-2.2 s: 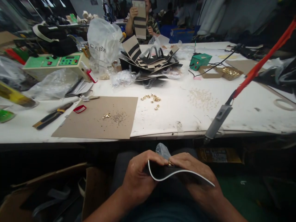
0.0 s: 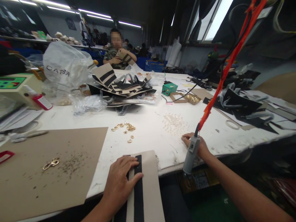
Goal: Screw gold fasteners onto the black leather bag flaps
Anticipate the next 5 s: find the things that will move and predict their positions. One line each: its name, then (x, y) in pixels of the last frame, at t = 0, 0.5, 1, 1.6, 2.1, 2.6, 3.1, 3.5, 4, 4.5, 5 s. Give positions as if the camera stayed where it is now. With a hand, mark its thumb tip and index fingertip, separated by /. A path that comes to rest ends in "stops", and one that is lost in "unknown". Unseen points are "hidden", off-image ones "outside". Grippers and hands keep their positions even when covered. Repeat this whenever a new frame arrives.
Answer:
black leather bag flap with beige striped back: (141, 191) (141, 192) (139, 217) outside outside outside stops
left hand: (139, 173)/(138, 166) (139, 173)/(138, 166) (140, 178)/(138, 168) stops
right hand: (183, 139)/(183, 138) (186, 144)/(188, 146) (198, 144)/(198, 147) (138, 171)/(140, 174) (138, 170)/(141, 174) (140, 169)/(143, 173) (140, 171)/(137, 170) (140, 168)/(143, 172) (137, 170)/(141, 174) (139, 171)/(142, 174) (138, 170)/(141, 170)

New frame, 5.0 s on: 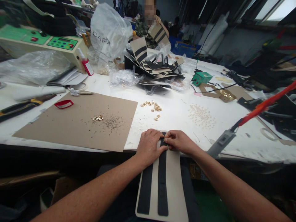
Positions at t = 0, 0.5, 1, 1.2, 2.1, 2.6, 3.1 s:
grey electric screwdriver: (221, 144) (221, 144) (215, 143) (227, 137) (188, 119) (185, 121) (184, 122)
right hand: (165, 140)/(166, 141) (205, 146)/(205, 144) (210, 144)/(208, 145) (210, 135)/(211, 131) (172, 120)/(173, 123) (165, 125)/(168, 132) (165, 127)/(169, 133)

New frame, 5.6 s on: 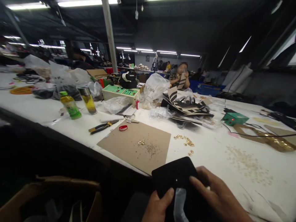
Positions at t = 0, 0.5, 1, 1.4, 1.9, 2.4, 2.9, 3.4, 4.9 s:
black leather bag flap with beige striped back: (178, 188) (177, 192) (176, 197) (175, 200) (211, 207) (226, 216) outside outside outside
gold fastener: hidden (143, 142) (143, 142) (172, 150) (220, 201) (237, 216) (238, 220) outside hidden
right hand: (191, 177)/(190, 176) (144, 145)/(144, 144) (143, 143)/(144, 144) (172, 153)/(171, 155) (222, 208)/(220, 208) (238, 221)/outside outside outside (203, 182)/(200, 184)

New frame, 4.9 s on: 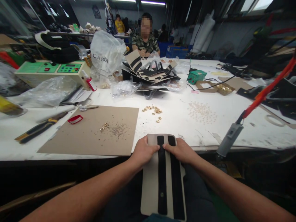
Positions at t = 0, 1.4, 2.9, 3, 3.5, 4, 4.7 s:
black leather bag flap with beige striped back: (163, 178) (163, 164) hidden (158, 177) (159, 179) (159, 180) (161, 178)
right hand: (164, 145)/(163, 147) (180, 130)/(179, 131) unknown

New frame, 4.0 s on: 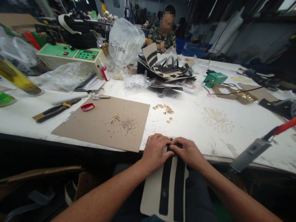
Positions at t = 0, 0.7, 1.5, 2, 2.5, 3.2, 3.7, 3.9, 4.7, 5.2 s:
black leather bag flap with beige striped back: (166, 182) (170, 181) (169, 179) (167, 178) (167, 177) (165, 175) (167, 177) (168, 178) (175, 180) (171, 172)
grey electric screwdriver: (250, 155) (250, 155) (254, 154) (201, 125) (199, 125) (197, 129) (193, 122) (232, 122) (248, 153) (248, 153)
left hand: (174, 154)/(173, 145) (174, 153)/(173, 144) (174, 152)/(173, 143) (175, 152)/(173, 143) (174, 152)/(172, 143) (173, 150)/(172, 143) (173, 151)/(172, 142) (174, 152)/(172, 142) (172, 152)/(170, 147) (168, 159)/(168, 158)
right hand: (171, 146)/(172, 149) (194, 148)/(190, 147) (239, 147)/(237, 142) (179, 124)/(181, 129) (176, 125)/(179, 130) (173, 131)/(177, 137) (186, 129)/(180, 128) (234, 125)/(208, 122) (190, 175)/(183, 165) outside

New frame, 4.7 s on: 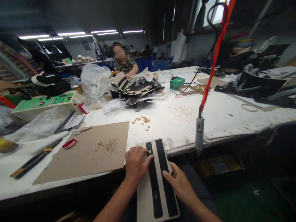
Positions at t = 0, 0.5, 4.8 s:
black leather bag flap with beige striped back: (156, 181) (143, 172) hidden
left hand: (151, 156)/(148, 153) (137, 163)/(140, 162) unknown
right hand: (166, 170)/(163, 164) outside/(128, 219) (142, 98)/(143, 99)

